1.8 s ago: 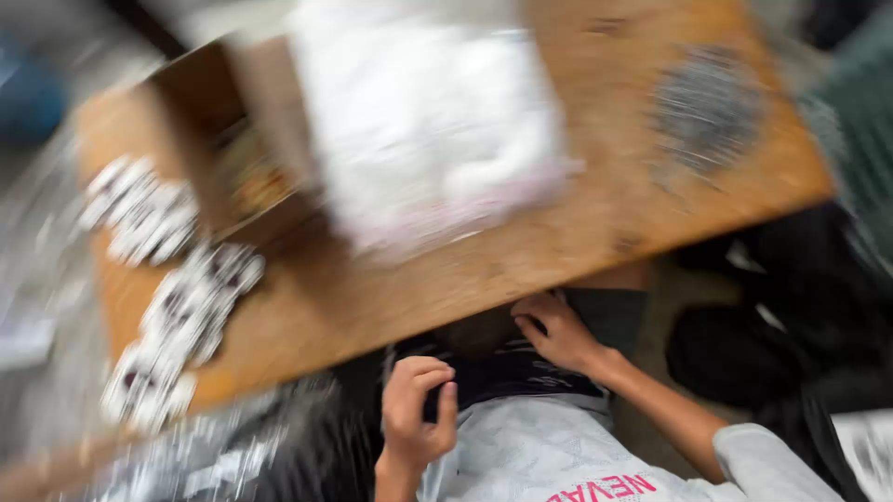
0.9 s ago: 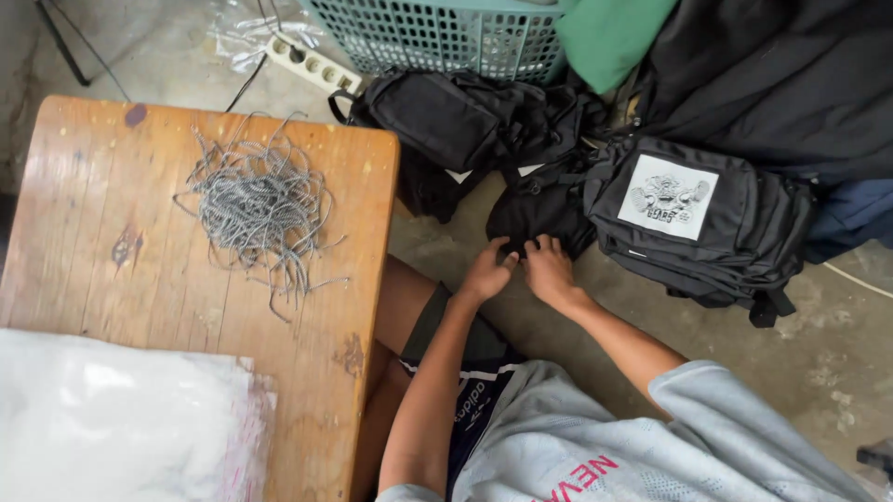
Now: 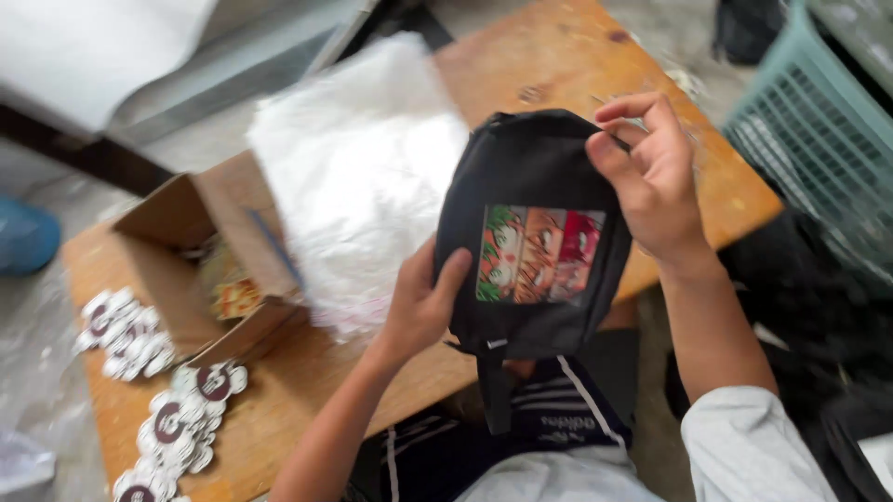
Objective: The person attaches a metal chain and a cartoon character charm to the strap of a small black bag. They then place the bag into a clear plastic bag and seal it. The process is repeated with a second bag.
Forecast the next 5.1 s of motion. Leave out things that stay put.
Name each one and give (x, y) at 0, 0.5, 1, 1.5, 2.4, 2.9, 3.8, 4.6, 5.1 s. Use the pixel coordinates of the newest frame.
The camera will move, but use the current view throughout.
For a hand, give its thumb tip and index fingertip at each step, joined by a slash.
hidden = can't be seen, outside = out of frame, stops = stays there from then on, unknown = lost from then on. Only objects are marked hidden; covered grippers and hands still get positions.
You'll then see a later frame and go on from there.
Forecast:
black pouch with anime print: (534, 244) (410, 211) (396, 213) (406, 222) (384, 202) stops
thin silver chain: hidden hidden hidden hidden hidden hidden (464, 189) (349, 267) (327, 329)
left hand: (464, 251)/(474, 246) (325, 217)/(351, 234) (345, 235)/(310, 208) (273, 173)/(290, 189) (404, 259)/(411, 244) (395, 254)/(403, 245) (400, 259)/(403, 247) (251, 440)/(253, 433) outside/(267, 498)
right hand: (595, 135)/(608, 118) (428, 128)/(439, 119) (416, 184)/(425, 175) (438, 175)/(445, 180) (591, 138)/(582, 135) (575, 142)/(569, 139) (477, 166)/(477, 162) (344, 216)/(346, 229) (265, 384)/(223, 382)

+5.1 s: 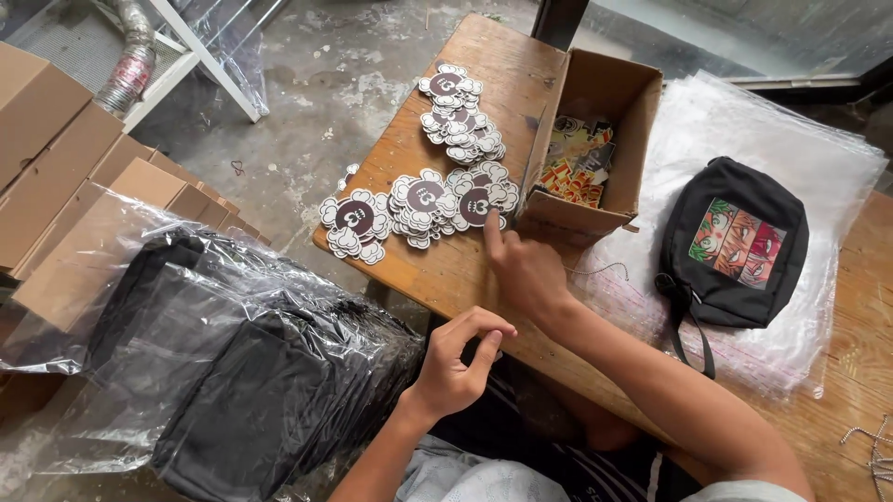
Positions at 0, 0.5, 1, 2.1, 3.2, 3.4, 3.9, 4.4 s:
thin silver chain: (600, 269) (673, 286) (757, 306) (774, 281) (797, 284) (819, 282) hidden hidden
cartoon character charm: (476, 205) (521, 289) (797, 253) (818, 247) (849, 269) (836, 273) (841, 296) (846, 322)
left hand: (498, 332)/(509, 337) (467, 284)/(525, 295) (752, 259)/(759, 260) (739, 260)/(763, 252) (736, 266)/(774, 274) (735, 274)/(763, 280) (691, 302)/(721, 307) (715, 286)/(721, 291)
right hand: (508, 246)/(491, 213) (568, 314)/(555, 292) (847, 276)/(852, 266) (795, 263)/(795, 263) (810, 275)/(799, 263) (858, 267)/(847, 259) (868, 297)/(871, 296) (736, 322)/(744, 327)

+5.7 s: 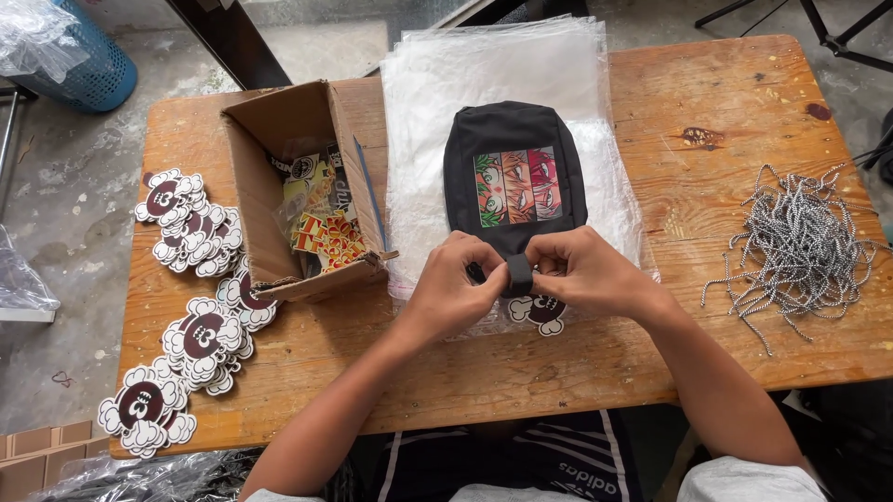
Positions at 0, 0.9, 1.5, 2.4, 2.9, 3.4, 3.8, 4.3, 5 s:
thin silver chain: hidden (522, 235) (516, 253) (508, 252) (513, 267) (511, 260) (512, 257) (514, 261) (513, 252)
left hand: (505, 266)/(504, 279) (508, 247)/(508, 247) (512, 252)/(514, 250) (508, 253)/(494, 240) (508, 254)/(502, 249) (508, 253)/(524, 242) (504, 252)/(510, 254) stops
right hand: (518, 280)/(534, 286) (537, 249)/(531, 244) (523, 235)/(517, 225) (516, 250)/(507, 242) (524, 260)/(516, 262) (522, 248)/(514, 252) (527, 244)/(524, 248) (517, 271)/(518, 270) (522, 252)/(516, 245)

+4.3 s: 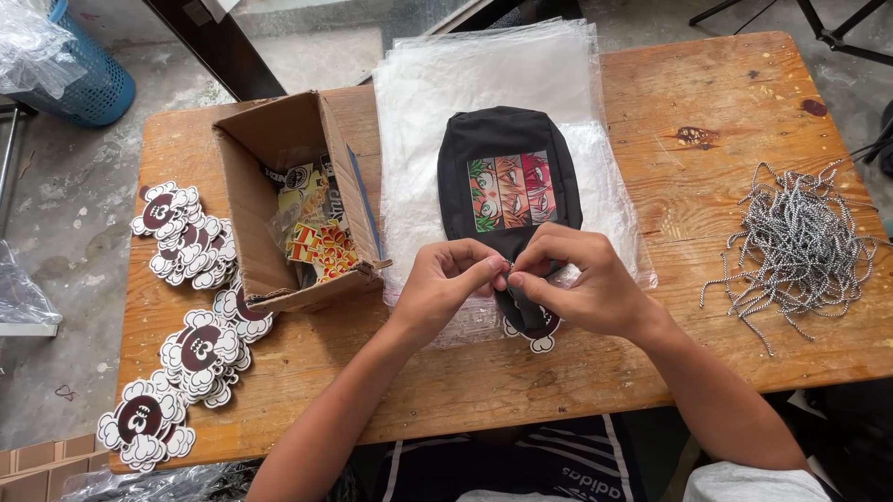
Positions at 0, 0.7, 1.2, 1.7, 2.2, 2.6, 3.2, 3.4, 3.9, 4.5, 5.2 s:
black pouch with anime print: (509, 191) (509, 191) (509, 191) (509, 191) (509, 191) (509, 191) (509, 191) (509, 191) (509, 191) (501, 202) (528, 196)
thin silver chain: (508, 268) (508, 259) (503, 263) (506, 261) (504, 265) (511, 260) (509, 267) (512, 269) (507, 265) (510, 260) (531, 280)
cartoon character charm: (537, 321) (537, 321) (537, 321) (537, 321) (537, 321) (537, 321) (537, 321) (537, 321) (536, 325) (547, 246) (533, 239)
left hand: (504, 260)/(509, 266) (504, 261)/(508, 265) (499, 264)/(507, 267) (500, 262)/(511, 260) (497, 257)/(503, 263) (504, 258)/(511, 255) (502, 261)/(502, 267) (493, 272)/(501, 279) (494, 263)/(494, 264) (490, 257)/(483, 249) (472, 238)/(444, 215)
right hand: (511, 278)/(512, 277) (517, 258)/(510, 252) (514, 261)/(511, 261) (514, 260)/(509, 264) (509, 266)/(507, 265) (526, 251)/(520, 248) (521, 256)/(513, 260) (530, 254)/(519, 266) (546, 322)/(583, 304) (565, 206)/(565, 193) (579, 229)/(601, 217)

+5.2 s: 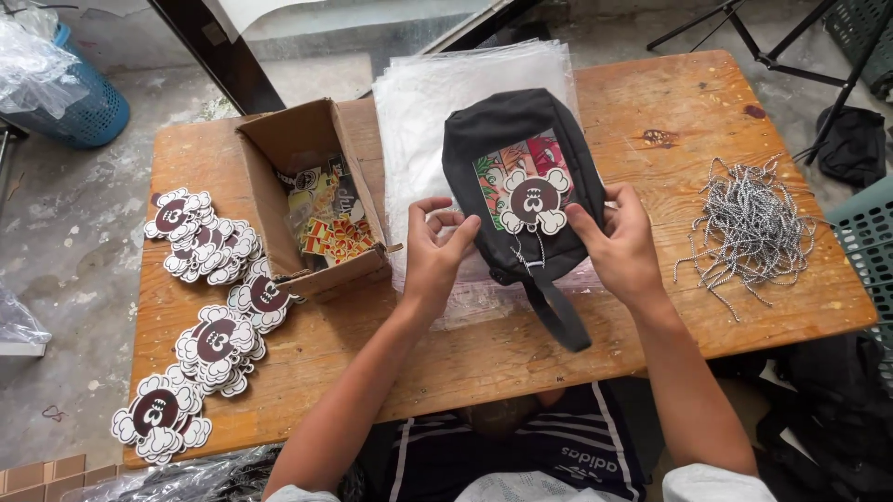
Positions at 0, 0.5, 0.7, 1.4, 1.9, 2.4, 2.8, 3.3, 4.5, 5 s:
black pouch with anime print: (522, 181) (586, 253) (617, 278) (613, 347) (574, 262) (530, 177) (523, 175) (523, 172) stops
thin silver chain: (529, 254) (612, 333) (640, 344) (685, 417) (594, 307) hidden hidden hidden hidden hidden
cartoon character charm: (534, 201) (597, 272) (626, 288) (638, 359) (589, 260) (529, 169) (525, 167) (522, 163) hidden (517, 175)
clear plastic bag: (488, 179) (488, 179) (488, 179) (492, 183) (514, 193) (516, 198) (508, 195) (504, 189) (496, 190) (496, 190)
left hand: (477, 217)/(449, 200) (494, 236)/(505, 265) (485, 268)/(483, 250) (509, 250)/(505, 257) (565, 269)/(556, 267) (552, 282)/(556, 290) (475, 333)/(480, 283) (438, 318)/(445, 307) (394, 276)/(355, 229) (397, 302)/(376, 270)
right hand: (568, 207)/(586, 198) (623, 303)/(630, 262) (655, 325)/(670, 280) (701, 402)/(670, 341) (608, 303)/(600, 265) (564, 208)/(553, 198) (561, 207)/(544, 208) (558, 259)/(576, 223) (449, 192)/(446, 172) (319, 180)/(324, 186)

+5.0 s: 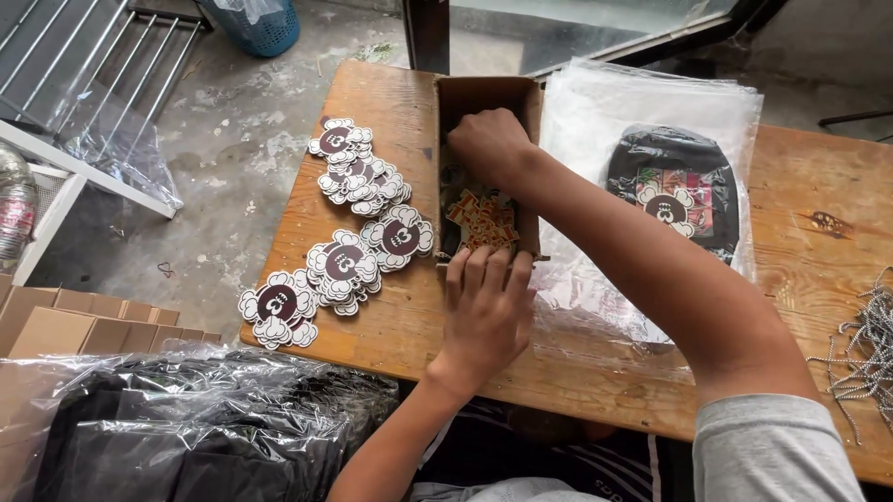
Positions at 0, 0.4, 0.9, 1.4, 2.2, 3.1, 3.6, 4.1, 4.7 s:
black pouch with anime print: (673, 199) (673, 199) (673, 199) (673, 199) (692, 223) (723, 268) (723, 268) (723, 248) (698, 249)
cartoon character charm: (666, 211) (666, 211) (666, 211) (666, 211) (666, 211) (666, 211) (666, 211) (688, 249) (694, 256)
clear plastic bag: (646, 216) (646, 216) (646, 216) (665, 222) (650, 226) (661, 267) (657, 248) (657, 239) (652, 250)
left hand: (530, 289)/(526, 254) (527, 288)/(522, 251) (633, 368)/(667, 310) (688, 274)/(701, 268) (593, 332)/(662, 288) (561, 392)/(580, 338) (622, 364)/(640, 359) (602, 346)/(626, 336) (533, 337)/(568, 328)
right hand: (476, 151)/(479, 159) (483, 123)/(488, 133) (766, 277)/(761, 273) (706, 385)/(699, 336) (619, 258)/(653, 227) (773, 455)/(771, 445) (603, 381)/(628, 369) (572, 363)/(614, 323) (771, 394)/(761, 375)

